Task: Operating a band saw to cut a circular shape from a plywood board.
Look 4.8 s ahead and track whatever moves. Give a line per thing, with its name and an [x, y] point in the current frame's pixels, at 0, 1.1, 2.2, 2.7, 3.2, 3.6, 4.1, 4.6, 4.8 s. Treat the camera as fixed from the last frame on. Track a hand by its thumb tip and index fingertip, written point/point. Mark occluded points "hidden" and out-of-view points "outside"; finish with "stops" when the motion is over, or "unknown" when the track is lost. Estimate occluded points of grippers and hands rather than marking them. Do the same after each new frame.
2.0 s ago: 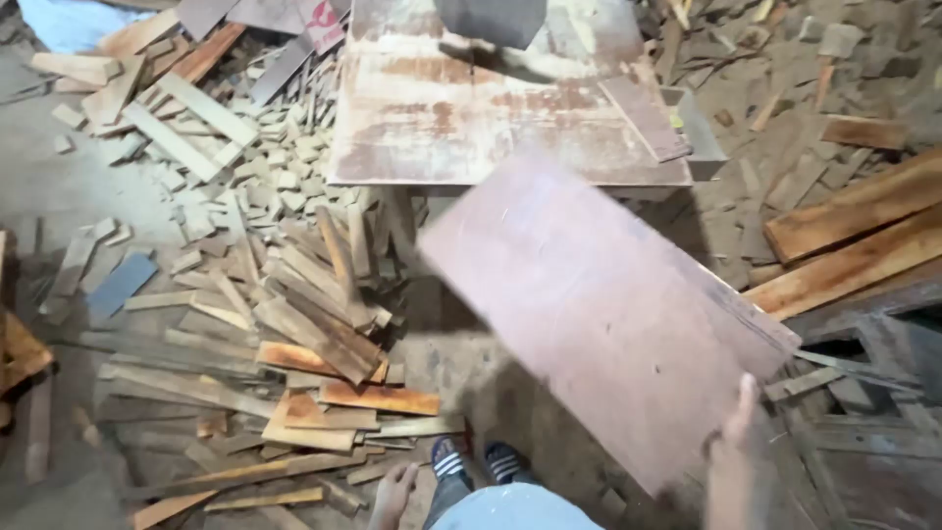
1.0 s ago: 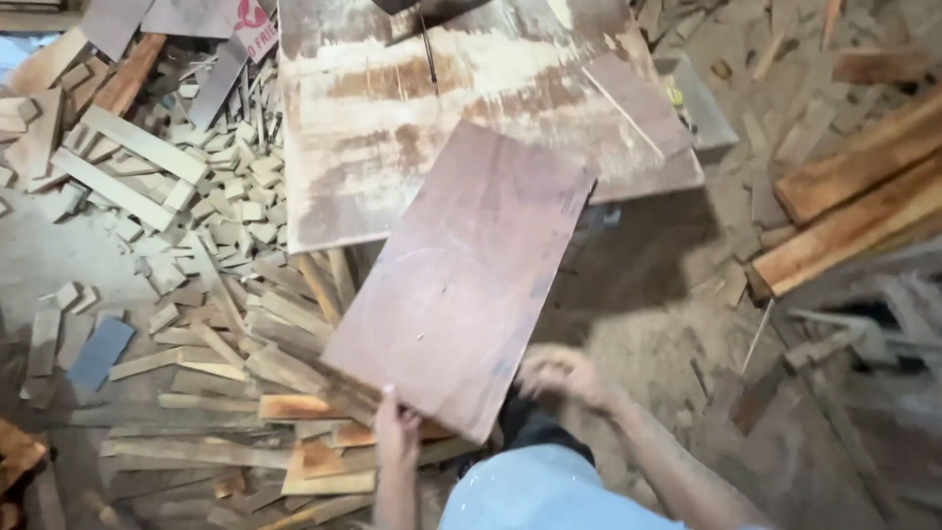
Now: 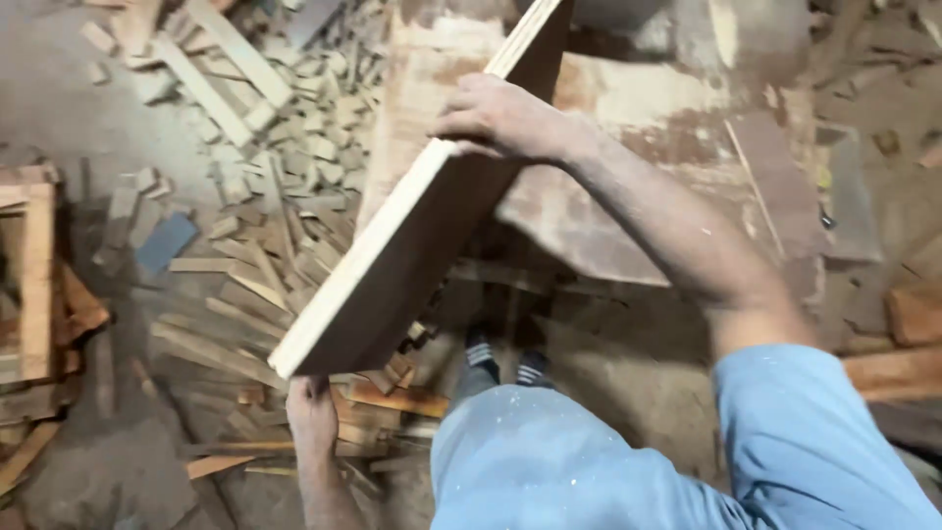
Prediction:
plywood board marked with a circle: [434, 213] [380, 197] [403, 189] [515, 203] [539, 227] [548, 235] [565, 220] [559, 185] [556, 168]
left hand: [322, 377]/[320, 366] [289, 291]/[270, 277] [306, 298]/[285, 287] [355, 309]/[356, 291] [399, 283]/[439, 263] [422, 320]/[407, 276] [464, 301]/[447, 255] [464, 265]/[447, 216] [460, 251]/[442, 201]
right hand: [452, 154]/[436, 134] [383, 80]/[369, 83] [580, 291]/[577, 277] [695, 259]/[675, 238] [622, 285]/[607, 282] [596, 311]/[581, 306] [642, 306]/[657, 284] [644, 276]/[666, 234] [638, 262]/[661, 218]

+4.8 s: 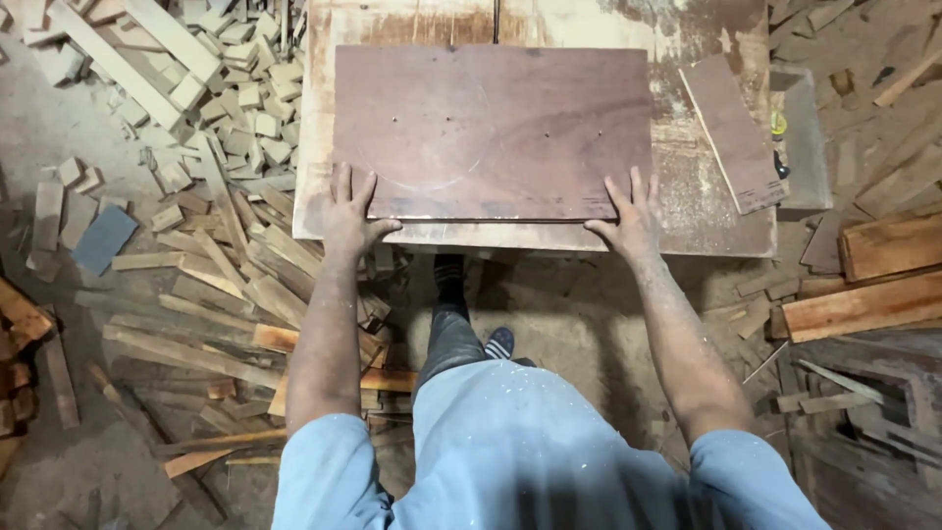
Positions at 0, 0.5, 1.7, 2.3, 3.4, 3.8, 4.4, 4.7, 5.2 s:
plywood board marked with a circle: [493, 132] [489, 105] [497, 52] [498, 7] outside outside outside [379, 56] [417, 107]
left hand: [398, 229]/[373, 177] [397, 201]/[372, 144] [405, 145]/[380, 88] [408, 108]/[382, 49] [410, 42]/outside [408, 10]/outside [384, 104]/[365, 66] [398, 182]/[383, 146] [352, 146]/[319, 113]
right hand: [586, 228]/[607, 180] [581, 209]/[604, 160] [585, 149]/[608, 100] [586, 109]/[607, 59] [583, 47]/outside [585, 8]/outside [668, 33]/[711, 4] [574, 86]/[586, 76] [491, 258]/[516, 212]

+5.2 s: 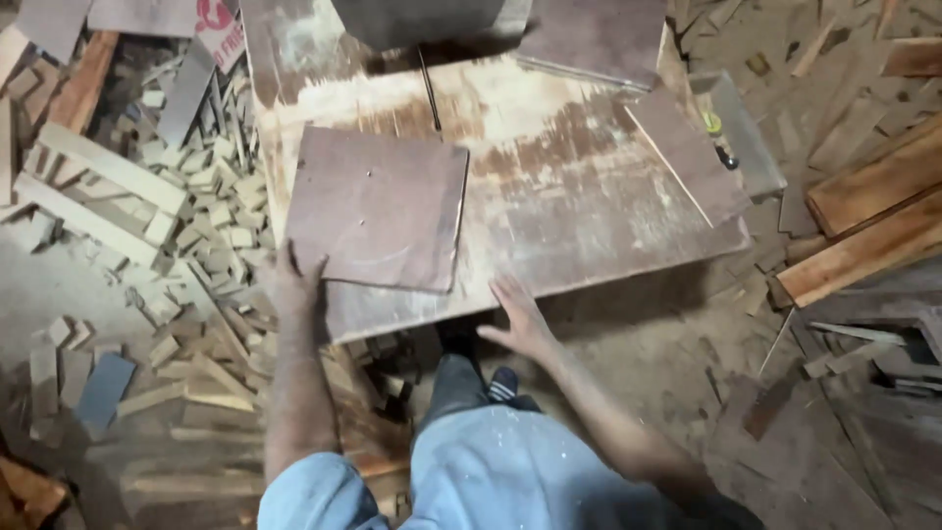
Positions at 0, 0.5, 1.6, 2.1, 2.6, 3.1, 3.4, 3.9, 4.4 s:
plywood board marked with a circle: [377, 208] [407, 249] [395, 196] [392, 188] [390, 181] [386, 163] [383, 156] [379, 140] [373, 119]
left hand: [325, 261]/[287, 240] [398, 344]/[356, 313] [389, 291]/[347, 232] [384, 283]/[343, 222] [383, 274]/[341, 213] [379, 248]/[336, 190] [378, 237]/[334, 178] [368, 210]/[328, 153] [362, 178]/[321, 122]
right hand: [483, 331]/[494, 282] [495, 309]/[503, 269] [487, 259]/[481, 215] [482, 251]/[477, 209] [479, 245]/[476, 203] [472, 221]/[467, 177] [468, 209]/[465, 164] [459, 184]/[454, 139] [452, 152]/[447, 110]

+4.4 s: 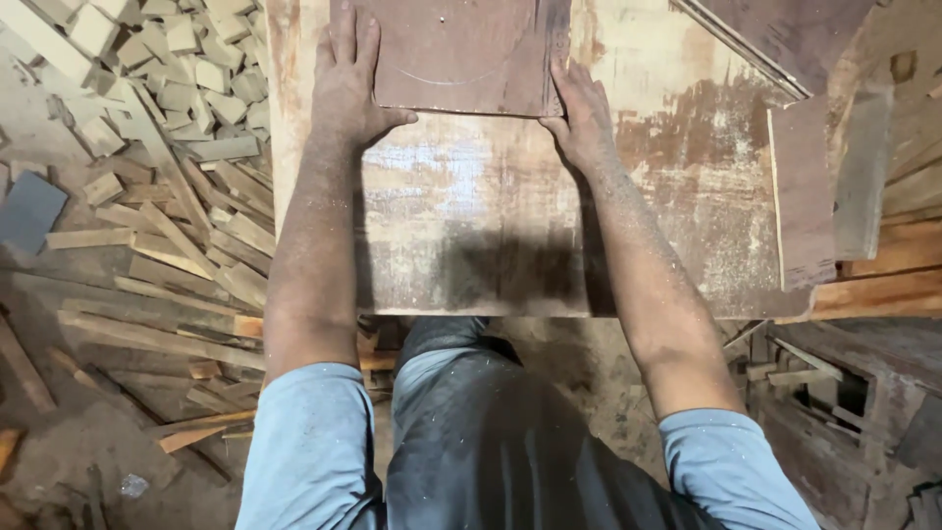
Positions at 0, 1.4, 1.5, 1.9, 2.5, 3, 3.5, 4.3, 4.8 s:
plywood board marked with a circle: [449, 38] outside outside outside [390, 13] [383, 249] [405, 250] [413, 226] [420, 256]
thick narrow plywood strip: hidden hidden [556, 1] outside [587, 82] [606, 128] hidden hidden hidden
thin narrow plywood strip: hidden hidden hidden hidden hidden [583, 24] [583, 24] [605, 23] hidden
left hand: [411, 123]/[370, 21] [417, 38]/outside [415, 34]/outside outside outside [313, 200]/[274, 170] [325, 207]/[289, 183] [325, 184]/[291, 154] [348, 254]/[300, 223]
right hand: [540, 119]/[557, 60] [550, 30]/outside [553, 21]/outside [585, 2]/outside [580, 186]/[616, 133] [598, 163]/[622, 128] unknown

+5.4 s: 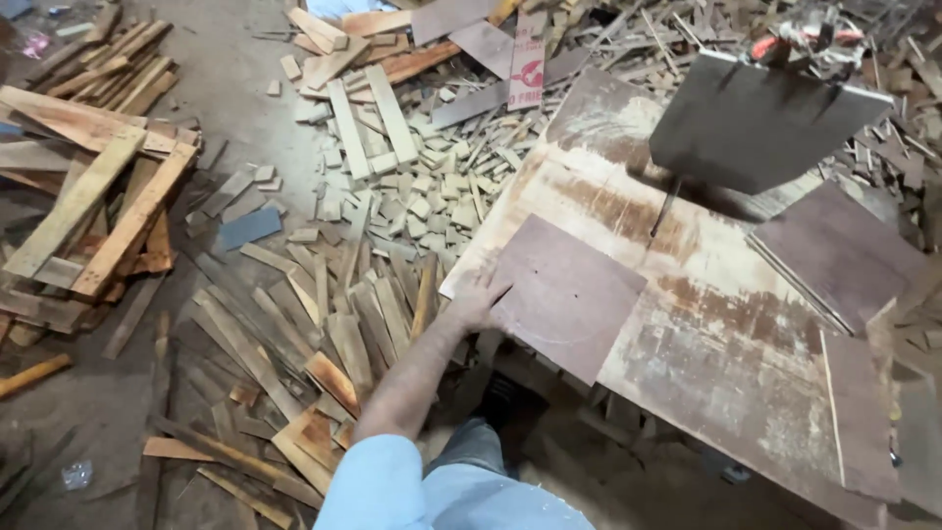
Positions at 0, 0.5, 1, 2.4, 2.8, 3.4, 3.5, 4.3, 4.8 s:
plywood board marked with a circle: [559, 296] [569, 289] [592, 268] [600, 247] [604, 237] [613, 222] [615, 219] [625, 196] [625, 203]
left hand: [508, 327]/[508, 279] [516, 344]/[530, 290] [545, 321]/[553, 270] [556, 297]/[562, 249] [560, 289]/[566, 242] [570, 273]/[576, 227] [572, 269]/[578, 224] [588, 241]/[594, 195] [586, 249]/[590, 204]
right hand: [764, 441]/[771, 407] [589, 378]/[618, 341] [616, 355]/[642, 324] [630, 327]/[649, 303] [631, 320]/[650, 296] [638, 302]/[659, 278] [639, 298]/[660, 274] [654, 268]/[673, 244] [648, 275]/[668, 253]

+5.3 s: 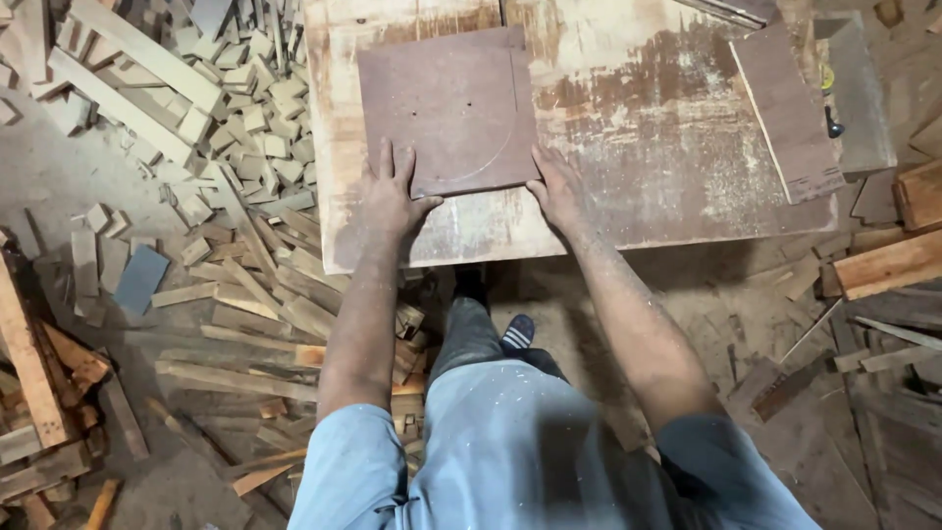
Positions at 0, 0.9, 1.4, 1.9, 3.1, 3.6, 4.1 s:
plywood board marked with a circle: [447, 113] [446, 68] [443, 33] [443, 19] outside outside outside
left hand: [441, 205]/[410, 148] [437, 163]/[409, 105] [436, 125]/[407, 64] [436, 103]/[404, 41] [433, 55]/outside [429, 38]/outside [418, 15]/outside
right hand: [529, 184]/[537, 146] [526, 144]/[533, 104] [523, 104]/[530, 61] [524, 84]/[528, 40] [521, 35]/outside [520, 13]/outside outside

